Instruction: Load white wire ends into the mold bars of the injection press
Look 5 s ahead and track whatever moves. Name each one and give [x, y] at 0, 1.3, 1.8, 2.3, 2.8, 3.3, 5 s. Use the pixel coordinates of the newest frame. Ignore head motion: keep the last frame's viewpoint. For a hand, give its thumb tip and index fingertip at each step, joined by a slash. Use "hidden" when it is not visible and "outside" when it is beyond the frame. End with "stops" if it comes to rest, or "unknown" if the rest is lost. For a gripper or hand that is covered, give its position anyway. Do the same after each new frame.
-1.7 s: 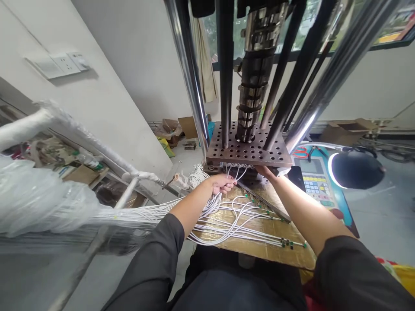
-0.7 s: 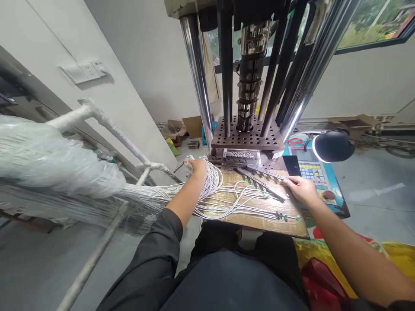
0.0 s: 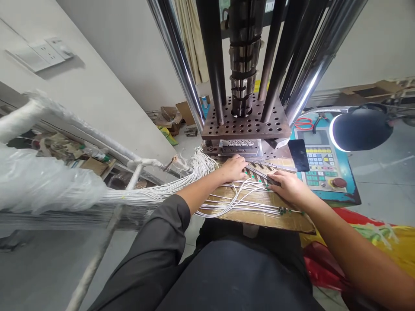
dark steel mold bar: [261, 175] [244, 144] [243, 145] [241, 146] [236, 146] [233, 146] [240, 145]
bunch of white wires with green tips: [245, 185] [233, 153] [233, 154] [233, 155] [231, 156] [228, 159] [228, 158]
left hand: [245, 174]/[247, 167] [234, 139]/[233, 139] unknown

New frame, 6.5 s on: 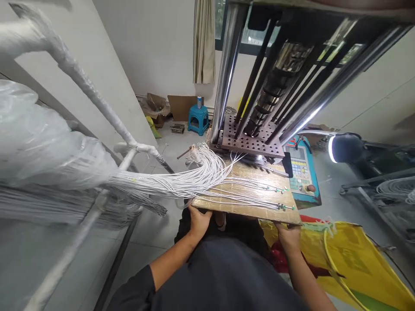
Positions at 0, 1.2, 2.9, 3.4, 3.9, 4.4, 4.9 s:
bunch of white wires with green tips: [268, 205] [271, 199] [268, 187] [266, 187] [265, 187] [266, 186] [263, 180]
left hand: [211, 206]/[196, 199] [266, 203]/[266, 207] [266, 187]/[267, 189] [262, 186]/[265, 189] [262, 186]/[263, 190] [263, 184]/[264, 188] [266, 177]/[261, 180]
right hand: [273, 218]/[282, 211] [288, 205]/[282, 204] unknown

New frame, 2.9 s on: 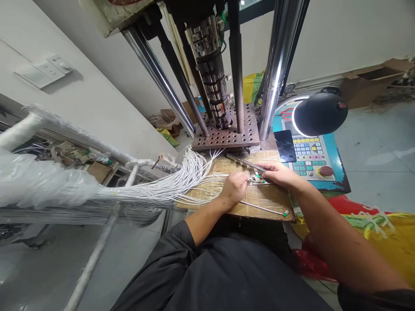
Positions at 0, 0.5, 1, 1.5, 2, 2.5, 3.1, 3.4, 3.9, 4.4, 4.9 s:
bunch of white wires with green tips: [249, 179] [250, 180] [248, 179] [248, 178] [242, 172] [245, 174] [245, 174] [245, 175] stops
left hand: [247, 179]/[250, 181] [245, 179]/[249, 182] [244, 179]/[247, 183] [245, 176]/[247, 181] [244, 169]/[241, 173] [247, 173]/[242, 178] [247, 173]/[241, 178] [247, 172]/[241, 177] [246, 170]/[243, 175] [240, 170]/[239, 174] [242, 172]/[236, 177]

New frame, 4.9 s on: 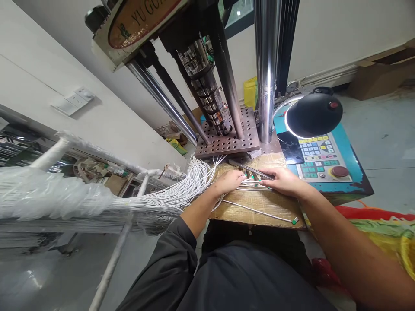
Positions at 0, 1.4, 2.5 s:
right hand: [259, 182]/[253, 175] [258, 182]/[253, 173] [262, 178]/[258, 167]

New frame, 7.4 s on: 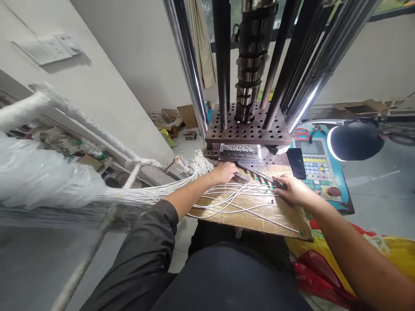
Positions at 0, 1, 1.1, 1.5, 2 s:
bunch of white wires with green tips: [245, 186] [257, 185] stops
left hand: [234, 175]/[239, 177] [264, 185]/[260, 183] [264, 185]/[260, 185] [261, 186]/[259, 189] [260, 187]/[261, 189]

